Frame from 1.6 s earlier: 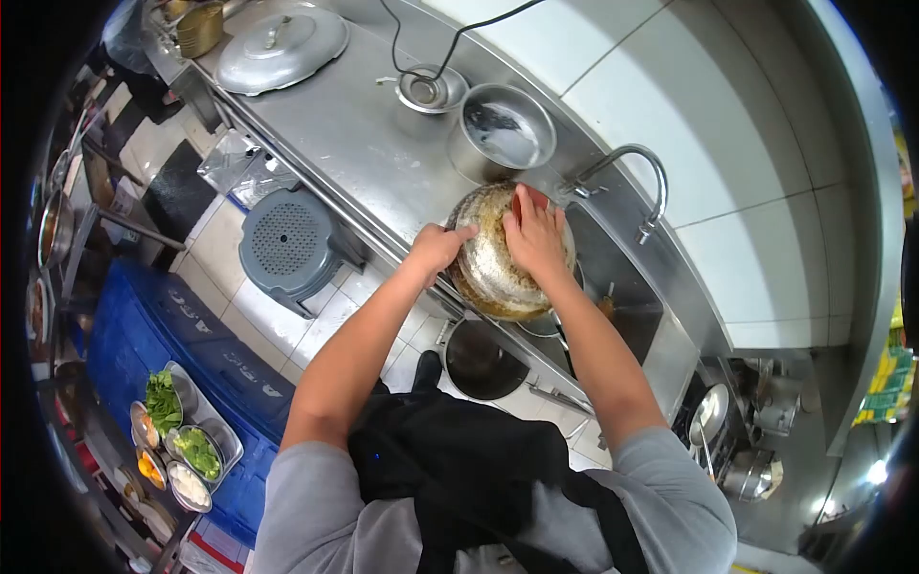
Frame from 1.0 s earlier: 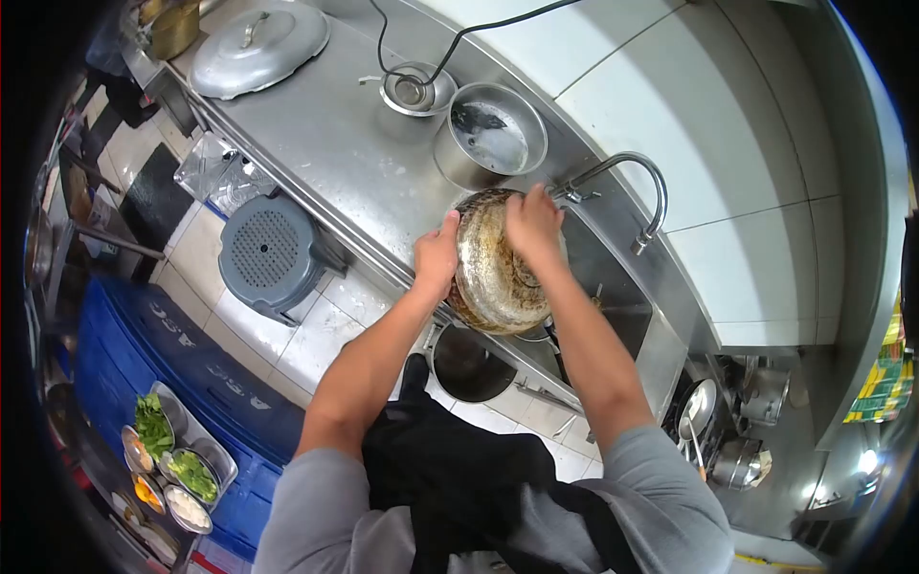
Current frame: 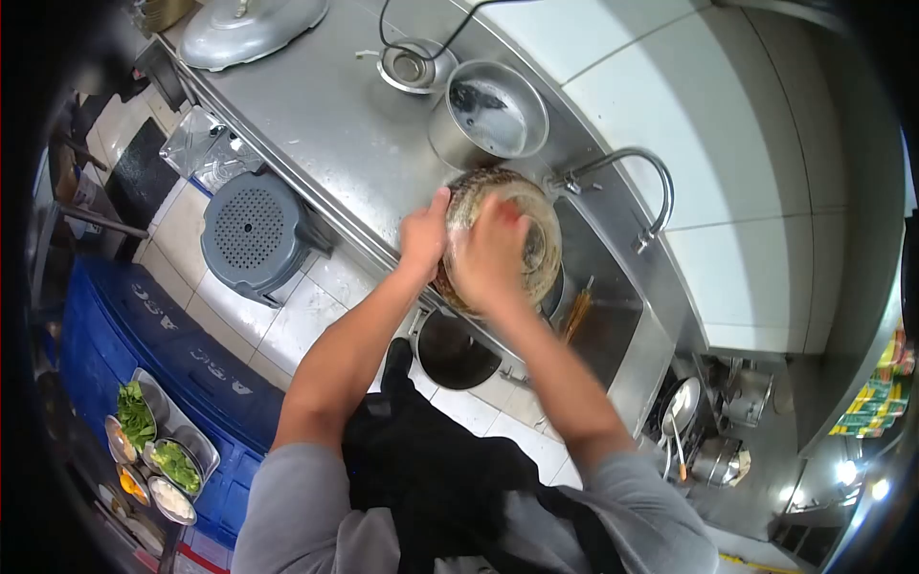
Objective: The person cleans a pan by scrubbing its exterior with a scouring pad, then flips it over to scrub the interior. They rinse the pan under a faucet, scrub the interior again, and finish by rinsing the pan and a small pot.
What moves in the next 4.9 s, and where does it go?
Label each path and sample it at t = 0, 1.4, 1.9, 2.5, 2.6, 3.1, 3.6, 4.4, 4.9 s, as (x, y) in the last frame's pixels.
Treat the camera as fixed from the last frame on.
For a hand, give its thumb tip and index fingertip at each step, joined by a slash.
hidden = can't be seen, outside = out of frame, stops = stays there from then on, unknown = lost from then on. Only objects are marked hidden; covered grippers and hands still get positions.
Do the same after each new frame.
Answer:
red-brown scouring pad: (508, 215) (503, 190) (509, 180) hidden hidden hidden hidden (515, 200) (512, 208)
left hand: (444, 191)/(452, 220) (449, 183)/(460, 208) (450, 188)/(458, 210) (452, 184)/(462, 208) (453, 183)/(462, 206) (456, 182)/(465, 207) (461, 179)/(470, 204) (467, 180)/(470, 209) (463, 172)/(465, 198)
right hand: (481, 197)/(517, 180) (501, 179)/(523, 161) (487, 186)/(501, 176) (519, 179)/(523, 189) (545, 215)/(535, 224) (535, 237)/(552, 225) (510, 214)/(529, 188) (518, 186)/(542, 168) (516, 187)/(529, 167)

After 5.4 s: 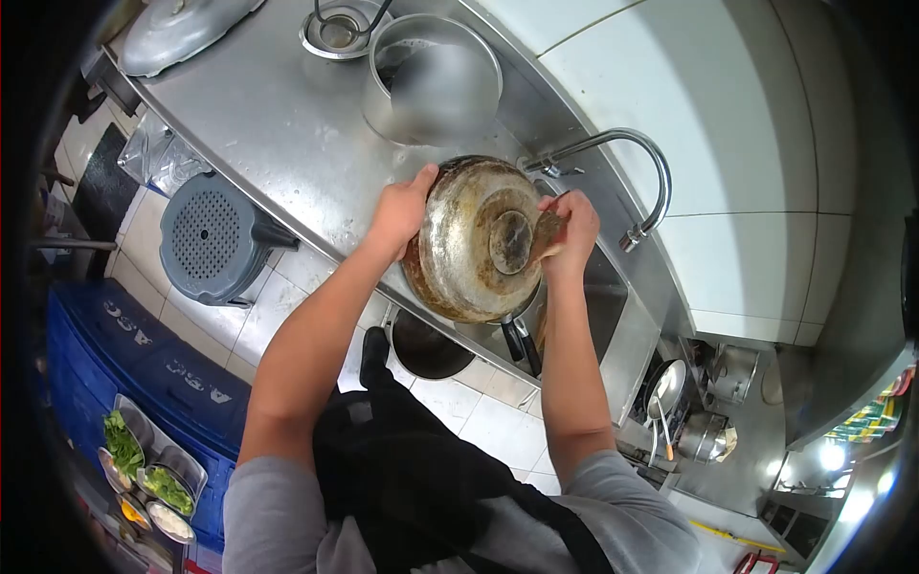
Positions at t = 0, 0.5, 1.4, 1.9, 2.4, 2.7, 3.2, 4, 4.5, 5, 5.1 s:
stained round metal pan: (474, 240) (475, 246) (475, 251) (515, 259) (593, 335) (597, 331) (590, 350) (599, 358) (598, 359) (587, 361) (593, 352)
red-brown scouring pad: (544, 237) (538, 215) (529, 189) (572, 255) (617, 336) (613, 335) hidden hidden hidden hidden hidden
left hand: (433, 164)/(439, 192) (426, 169)/(431, 197) (418, 187)/(432, 207) (552, 252)/(523, 240) (597, 344)/(592, 323) (584, 342)/(575, 336) (600, 334)/(577, 341) (609, 338)/(576, 341) (617, 325)/(585, 328) (589, 331)/(555, 340) (583, 332)/(551, 340)
right hand: (571, 196)/(561, 214) (472, 173)/(474, 150) (500, 161)/(499, 181) (563, 213)/(548, 208) (630, 309)/(629, 297) (631, 313)/(630, 317) (632, 285)/(624, 283) (645, 280)/(618, 301) (648, 283)/(623, 294) (652, 278)/(621, 308) (647, 263)/(611, 293)

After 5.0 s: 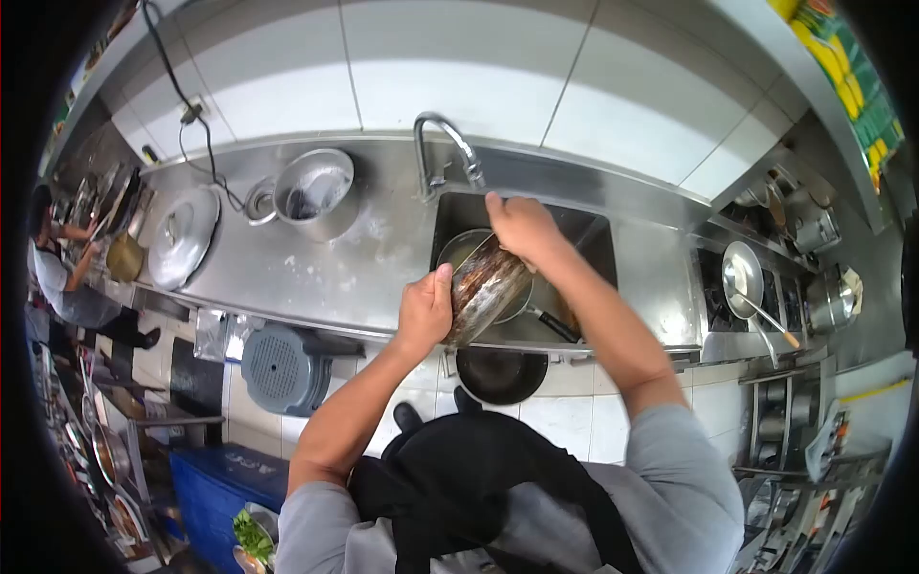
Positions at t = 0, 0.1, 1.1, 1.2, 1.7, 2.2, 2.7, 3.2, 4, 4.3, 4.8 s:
stained round metal pan: (487, 291) (481, 281) (427, 264) (422, 264) (406, 267) (473, 250) (539, 240) (421, 251) (409, 247) (396, 269) (388, 281)
red-brown scouring pad: hidden hidden (460, 244) (452, 231) (476, 252) (503, 275) (531, 300) (420, 269) hidden hidden hidden
left hand: (450, 266)/(449, 291) (441, 269)/(442, 293) (407, 274)/(412, 294) (397, 275)/(401, 293) (375, 233)/(384, 244) (466, 212)/(455, 231) (511, 245)/(504, 253) (383, 233)/(390, 249) (368, 223)/(380, 238) (358, 236)/(373, 248) (356, 246)/(372, 256)
right hand: (497, 191)/(509, 233) (486, 185)/(493, 228) (412, 185)/(414, 199) (417, 169)/(411, 191) (411, 214)/(416, 211) (508, 221)/(502, 220) (587, 232)/(582, 226) (428, 247)/(433, 240) (391, 204)/(398, 202) (381, 203)/(392, 190) (374, 216)/(382, 188)

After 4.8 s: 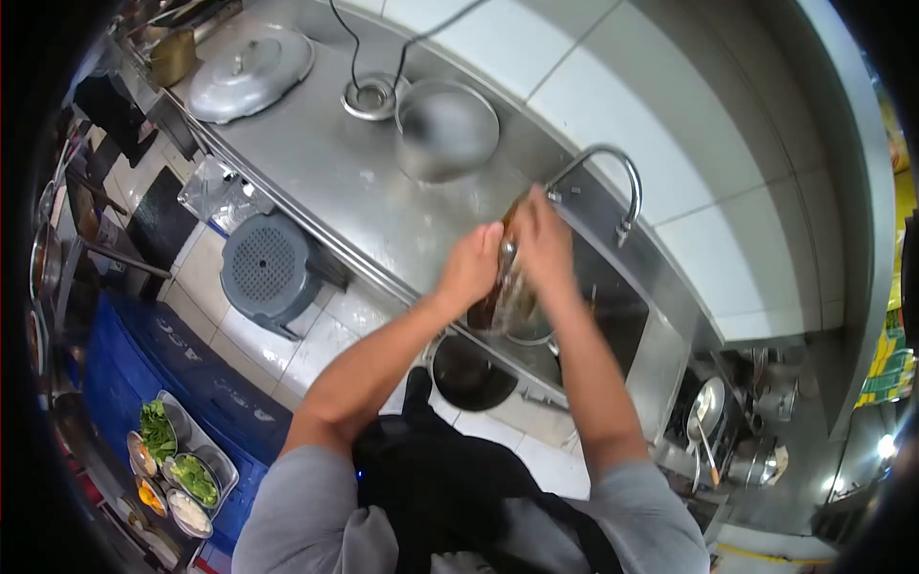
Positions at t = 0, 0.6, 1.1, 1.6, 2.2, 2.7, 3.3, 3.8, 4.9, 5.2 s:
stained round metal pan: (505, 280) (519, 265) (520, 260) (520, 260) (517, 264) (518, 267) (519, 269) (534, 268) (551, 277) (551, 277)
red-brown scouring pad: hidden hidden hidden hidden hidden hidden (550, 222) (569, 263) (559, 251) (582, 256)
left hand: (498, 228)/(496, 242) (495, 225)/(498, 239) (487, 229)/(490, 246) (480, 222)/(482, 240) (478, 228)/(482, 242) (474, 228)/(486, 241) (475, 230)/(485, 243) (501, 229)/(488, 225) (544, 232)/(540, 231) (507, 251)/(497, 241)
right hand: (526, 208)/(543, 185) (527, 206)/(536, 187) (516, 207)/(519, 188) (500, 204)/(498, 208) (500, 233)/(501, 219) (508, 226)/(514, 216) (552, 213)/(548, 209) (599, 250)/(590, 237) (577, 264)/(565, 249) (593, 266)/(589, 236)

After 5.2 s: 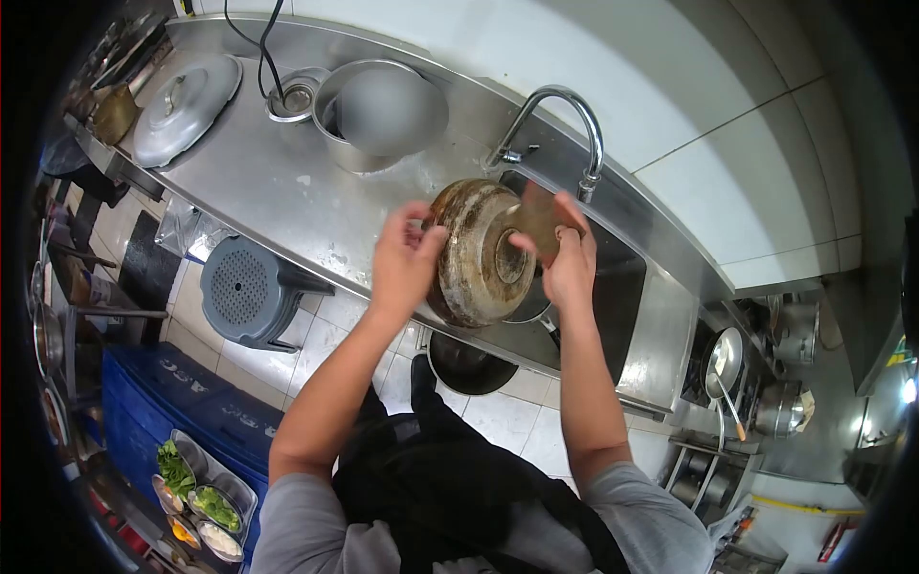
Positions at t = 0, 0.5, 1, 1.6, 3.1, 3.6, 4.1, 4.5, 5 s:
stained round metal pan: (481, 254) (453, 251) (432, 263) (433, 260) (458, 249) (464, 249) (455, 267) stops
red-brown scouring pad: (540, 222) (455, 215) (431, 239) (435, 260) (453, 219) (448, 194) (428, 206) (429, 204) (436, 225)
left hand: (447, 233)/(436, 223) (416, 238)/(442, 238) (402, 232)/(426, 230) (402, 229)/(426, 226) (407, 227)/(430, 229) (406, 228)/(430, 229) (389, 231)/(423, 239) (381, 231)/(414, 251) (388, 234)/(419, 256)
right hand: (555, 233)/(547, 197) (439, 229)/(445, 193) (422, 259)/(410, 222) (424, 259)/(415, 217) (442, 245)/(441, 218) (438, 202)/(437, 179) (412, 226)/(416, 201) (409, 216)/(418, 194) (416, 226)/(420, 197)

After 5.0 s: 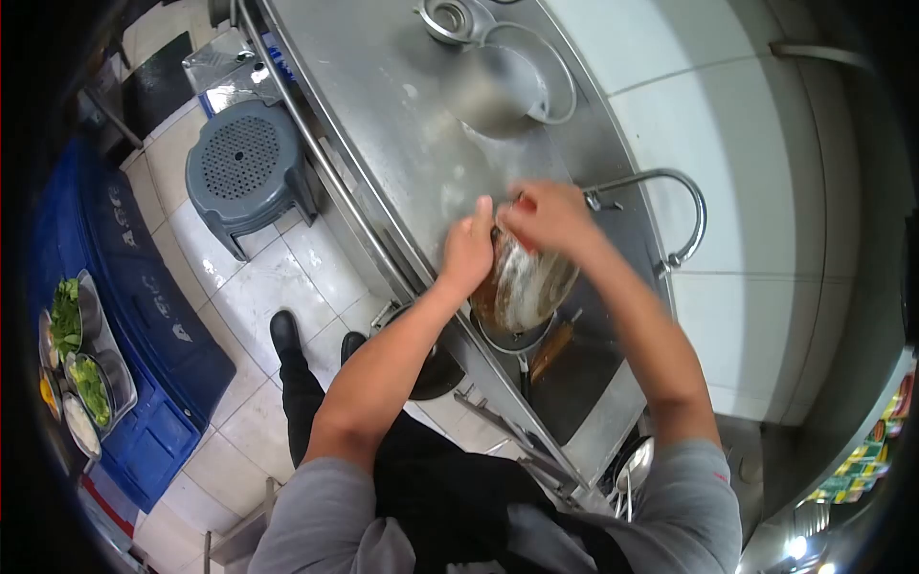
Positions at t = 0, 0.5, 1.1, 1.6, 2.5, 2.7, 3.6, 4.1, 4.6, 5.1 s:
stained round metal pan: (526, 270) (527, 266) (524, 270) (532, 262) (547, 269) (546, 282) (546, 282) (546, 282) (580, 279) (573, 250)
red-brown scouring pad: (526, 221) (539, 210) (542, 229) (571, 214) (589, 242) (603, 267) (647, 299) (639, 299) (554, 344) (566, 306)
left hand: (483, 200)/(490, 239) (483, 198)/(489, 238) (479, 197)/(492, 235) (485, 200)/(484, 244) (515, 228)/(513, 234) (558, 212)/(551, 200) (675, 290)/(662, 290) (545, 290)/(542, 239) (572, 219)/(558, 227) (578, 251)/(573, 251)
right hand: (512, 210)/(521, 186) (517, 199)/(535, 169) (510, 202)/(533, 162) (553, 181)/(569, 173) (615, 225)/(601, 227) (636, 243)/(614, 249) (645, 303)/(636, 295) (662, 294)/(650, 255) (568, 332)/(559, 322) (571, 295)/(563, 283)

